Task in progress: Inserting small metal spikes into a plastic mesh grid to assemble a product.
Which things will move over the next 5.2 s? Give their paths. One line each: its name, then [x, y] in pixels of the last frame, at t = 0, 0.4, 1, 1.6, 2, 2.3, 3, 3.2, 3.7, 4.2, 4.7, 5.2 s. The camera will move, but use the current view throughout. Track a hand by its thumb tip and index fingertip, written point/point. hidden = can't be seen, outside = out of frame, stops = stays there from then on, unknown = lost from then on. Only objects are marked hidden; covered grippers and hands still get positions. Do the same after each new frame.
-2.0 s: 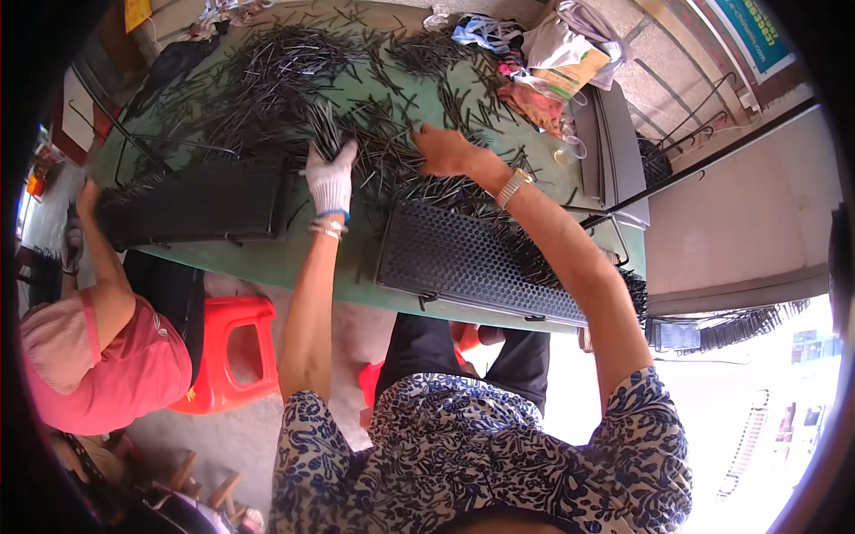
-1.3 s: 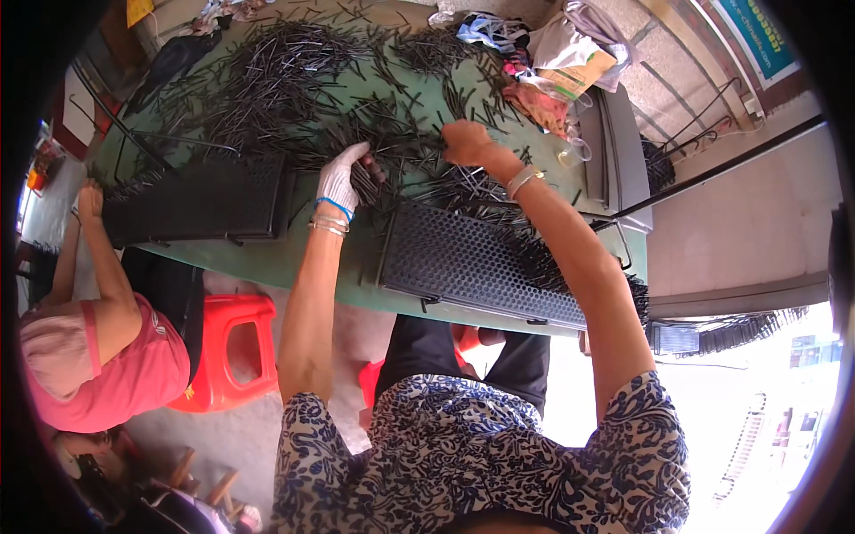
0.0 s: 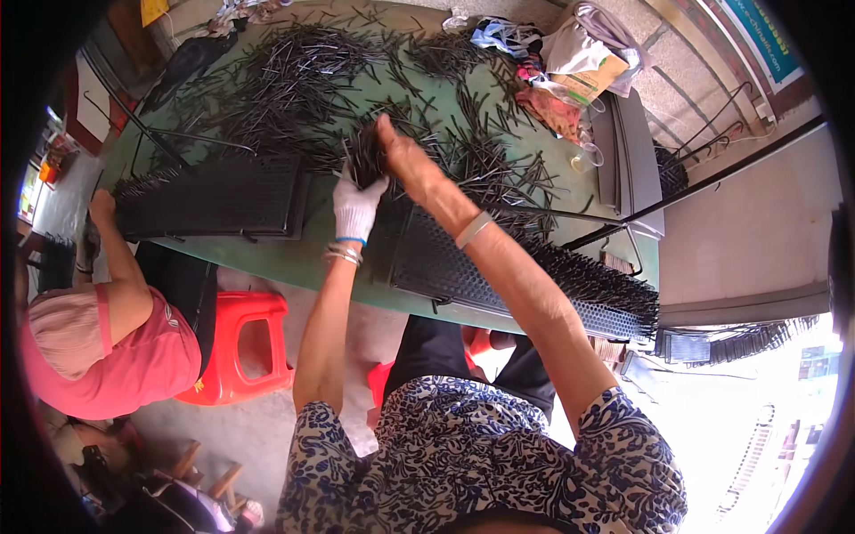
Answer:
bundle of thin dark metal spikes: [365, 155] [361, 168] [357, 180] [449, 218] [524, 303] [538, 335] [554, 347] [575, 351] [580, 359] [578, 366] [582, 372] [582, 373]
small pinch of metal spikes: hidden hidden hidden [508, 231] [558, 317] [572, 331] [599, 358] [642, 347] [644, 322] hidden hidden hidden
left hand: [383, 172]/[369, 152] [381, 183]/[363, 160] [376, 189]/[366, 178] [449, 176]/[452, 184] [543, 314]/[542, 301] [555, 347]/[555, 339] [565, 364]/[562, 361] [582, 367]/[578, 370] [588, 372]/[583, 370] [587, 379]/[582, 385] [589, 385]/[585, 392] [590, 385]/[585, 393]
right hand: [381, 115]/[363, 138] [367, 147]/[358, 156] [436, 134]/[418, 136] [536, 195]/[513, 202] [577, 284]/[561, 292] [576, 330]/[565, 324] [625, 352]/[616, 348] [658, 347]/[654, 341] [654, 324]/[652, 318] [642, 317]/[646, 309] stops

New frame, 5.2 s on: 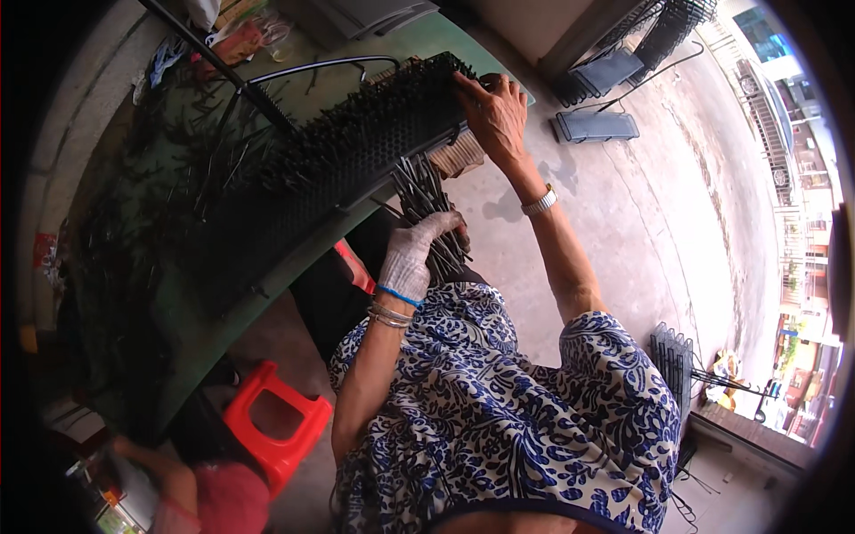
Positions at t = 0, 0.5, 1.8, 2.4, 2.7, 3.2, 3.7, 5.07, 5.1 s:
bundle of thin dark metal spikes: [430, 211] [435, 205] [433, 193] [437, 191] [423, 195] [427, 195] [425, 191] [437, 190] [436, 190]
small pinch of metal spikes: hidden hidden [459, 169] [469, 169] [490, 113] [480, 91] hidden hidden hidden
left hand: [453, 215]/[460, 226] [461, 217]/[460, 226] [453, 199]/[458, 209] [454, 195]/[459, 204] [438, 194]/[447, 201] [438, 186]/[447, 191] [444, 184]/[448, 185] [457, 190]/[461, 200] [457, 190]/[460, 201]
right hand: [459, 95]/[458, 77] [447, 150]/[443, 155] [467, 133]/[463, 142] [479, 120]/[470, 129] [506, 97]/[502, 100] [492, 77]/[489, 76] [462, 92]/[462, 83] [504, 86]/[507, 85] [503, 86]/[506, 85]

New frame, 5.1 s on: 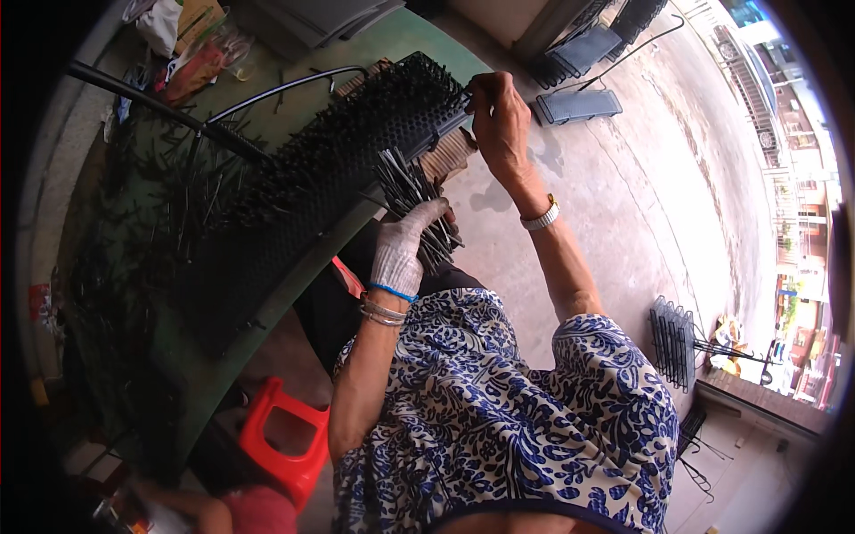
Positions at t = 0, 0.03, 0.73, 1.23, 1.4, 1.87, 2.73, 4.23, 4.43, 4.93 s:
bundle of thin dark metal spikes: [418, 203] [418, 203] [421, 208] [420, 209] [426, 212] [431, 209] [433, 214] [424, 208] stops
left hand: [439, 200]/[444, 210] [439, 200]/[444, 211] [444, 212]/[447, 227] [445, 216]/[442, 221] [451, 222]/[445, 220] [453, 215]/[455, 229] [455, 220]/[455, 231] [447, 210]/[450, 223] [449, 211]/[451, 225] [445, 215]/[448, 230]
right hand: [478, 84]/[481, 82] [478, 84]/[481, 82] [452, 93]/[455, 86] [423, 159]/[422, 143] [430, 164]/[429, 156] [479, 83]/[488, 81] [444, 109]/[451, 101] [416, 82]/[418, 72] stops

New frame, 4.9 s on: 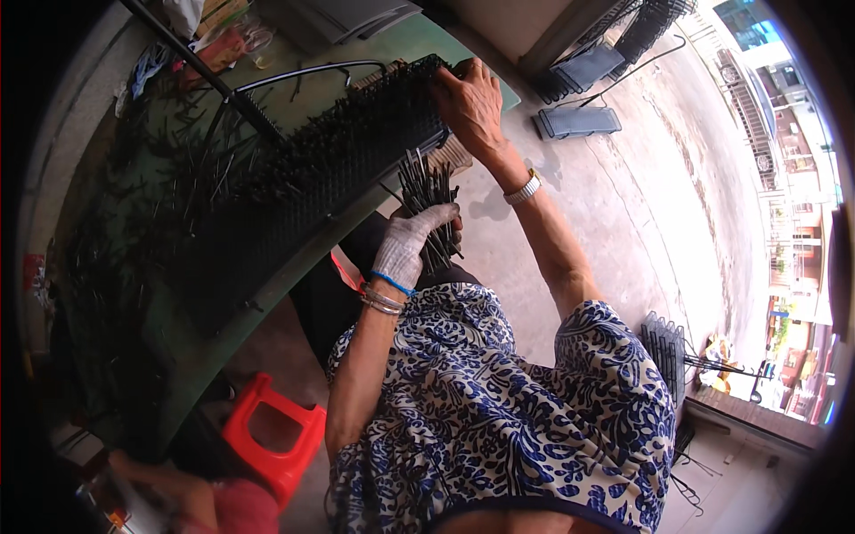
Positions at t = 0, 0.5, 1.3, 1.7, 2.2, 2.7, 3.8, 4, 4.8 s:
left hand: [452, 208]/[454, 223] [452, 208]/[453, 219] [444, 193]/[447, 204] [445, 187]/[449, 201] [445, 193]/[446, 208] [445, 198]/[448, 211] [455, 197]/[457, 208] [455, 198]/[457, 214] [459, 206]/[459, 214]
right hand: [433, 90]/[437, 78] [450, 106]/[459, 89] [470, 90]/[472, 92] [461, 101]/[461, 105] [470, 75]/[472, 74] [450, 88]/[452, 83] [484, 84]/[486, 84] [478, 84]/[478, 84] [441, 148]/[443, 142]

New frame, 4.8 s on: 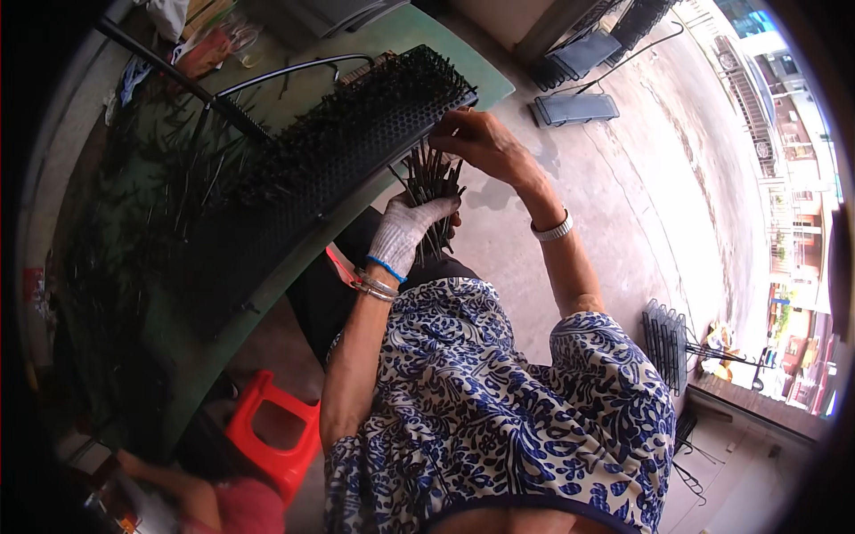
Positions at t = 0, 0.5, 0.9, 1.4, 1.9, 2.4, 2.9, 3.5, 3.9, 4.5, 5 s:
bundle of thin dark metal spikes: [433, 198] [430, 188] [432, 193] [439, 200] [433, 194] [426, 193] [419, 197] [407, 195] [403, 192] stops
left hand: [454, 200]/[455, 208] [451, 191]/[450, 199] [453, 195]/[453, 210] [459, 205]/[458, 212] [454, 196]/[455, 206] [447, 193]/[451, 200] [438, 199]/[439, 203] [416, 176]/[427, 173] [414, 177]/[425, 178] stops
right hand: [435, 140]/[436, 135] [478, 79]/[485, 77] [456, 86]/[459, 80] [441, 143]/[439, 136] [482, 77]/[486, 76] [449, 86]/[452, 76] [443, 142]/[444, 152] [450, 73]/[453, 71] [431, 89]/[434, 78] [417, 158]/[419, 157] [420, 162]/[419, 164]

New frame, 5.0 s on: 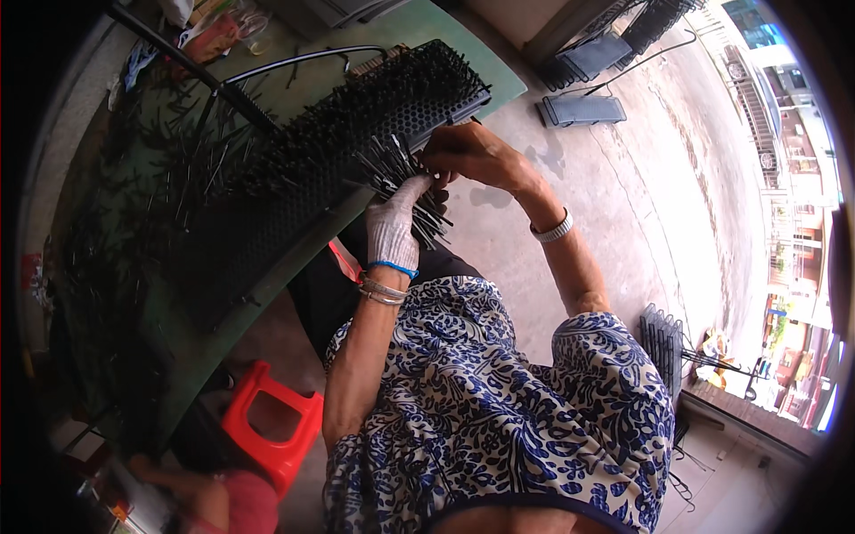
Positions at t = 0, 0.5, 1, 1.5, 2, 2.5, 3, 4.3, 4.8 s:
left hand: [427, 176]/[429, 174] [420, 176]/[428, 173] [422, 175]/[428, 175] [420, 178]/[428, 178] [430, 178]/[432, 177] [440, 191]/[430, 171] [415, 172]/[420, 170] [434, 188]/[436, 188] [433, 189]/[434, 183]
right hand: [429, 159]/[428, 161] [478, 78]/[478, 77] [467, 79]/[470, 79] [445, 85]/[442, 67] [431, 154]/[431, 157] [436, 144]/[438, 150] [489, 81]/[492, 81] [442, 116]/[445, 96] [429, 160]/[428, 162]

